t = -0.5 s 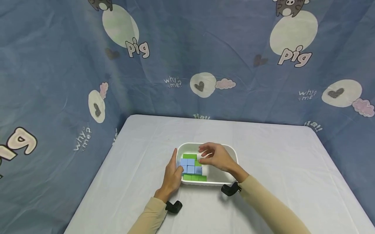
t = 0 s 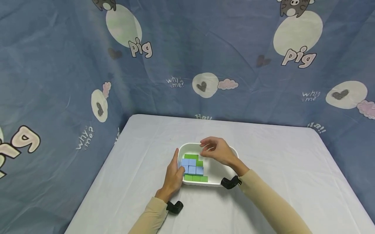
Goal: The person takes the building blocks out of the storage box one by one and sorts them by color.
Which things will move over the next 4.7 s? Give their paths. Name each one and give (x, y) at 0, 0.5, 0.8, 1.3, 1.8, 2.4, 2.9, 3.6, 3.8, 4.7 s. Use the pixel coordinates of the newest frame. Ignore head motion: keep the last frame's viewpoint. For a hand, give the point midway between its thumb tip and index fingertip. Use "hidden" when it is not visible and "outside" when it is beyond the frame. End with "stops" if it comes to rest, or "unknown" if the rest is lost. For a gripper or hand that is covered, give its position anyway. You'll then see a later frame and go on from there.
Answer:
light blue cube: (200, 171) (200, 171) (200, 171) (201, 170) (201, 169) (202, 161) (219, 149) (245, 147) (245, 151) (242, 159)
right hand: (195, 147) (192, 160) (195, 168) (196, 172) (195, 169) (198, 160) (214, 149) (237, 147) (237, 151) (235, 159)

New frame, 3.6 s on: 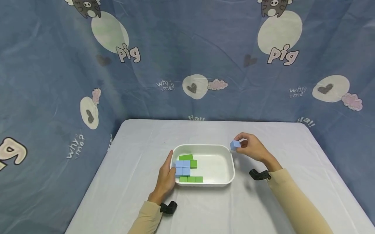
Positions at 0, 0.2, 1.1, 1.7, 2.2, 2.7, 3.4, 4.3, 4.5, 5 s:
light blue cube: (235, 146) (235, 150) (234, 157) stops
right hand: (229, 146) (229, 150) (228, 158) (230, 149) (226, 140) (212, 134) (188, 143) (178, 164) stops

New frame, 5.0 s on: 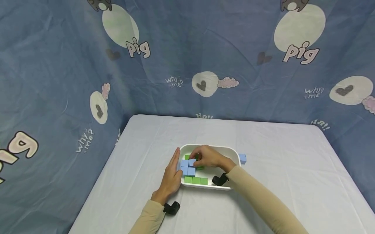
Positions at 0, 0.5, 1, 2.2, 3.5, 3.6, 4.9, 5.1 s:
light blue cube: (193, 163) (192, 163) (195, 160) (229, 145) (255, 159) stops
right hand: (187, 162) (187, 163) (188, 159) (224, 144) (248, 158) (249, 159) (242, 145) (237, 143)

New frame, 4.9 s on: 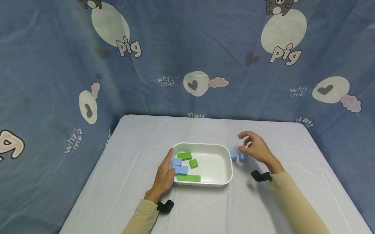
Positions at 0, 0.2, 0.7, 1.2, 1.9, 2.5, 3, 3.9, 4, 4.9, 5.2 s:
light blue cube: (183, 170) (183, 170) (183, 170) (183, 170) (183, 170) (183, 170) (183, 170) (184, 170) (185, 169) (198, 151) (208, 147)
right hand: (233, 142) (228, 141) (213, 136) (196, 139) (186, 147) (180, 161) (177, 166) (178, 169) (179, 168) (193, 152) (204, 148)

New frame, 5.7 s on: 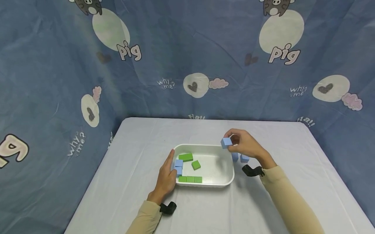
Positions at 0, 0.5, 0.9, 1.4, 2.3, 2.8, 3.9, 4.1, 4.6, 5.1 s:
light blue cube: (226, 143) (244, 142) (253, 144) (258, 151) (256, 158) stops
right hand: (221, 144) (237, 144) (246, 146) (251, 151) (250, 158) (250, 155) (231, 136) (223, 134) (200, 136) (183, 143)

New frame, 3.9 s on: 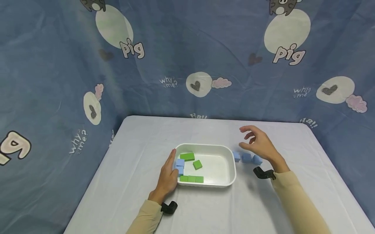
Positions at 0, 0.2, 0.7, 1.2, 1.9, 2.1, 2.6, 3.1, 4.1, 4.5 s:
light blue cube: (180, 162) (180, 162) (180, 162) (180, 162) (180, 162) (180, 162) (180, 163) (184, 164) (193, 154) (208, 150)
right hand: (233, 137) (226, 134) (203, 135) (186, 143) (180, 150) (179, 152) (176, 162) (178, 164) (186, 155) (201, 150)

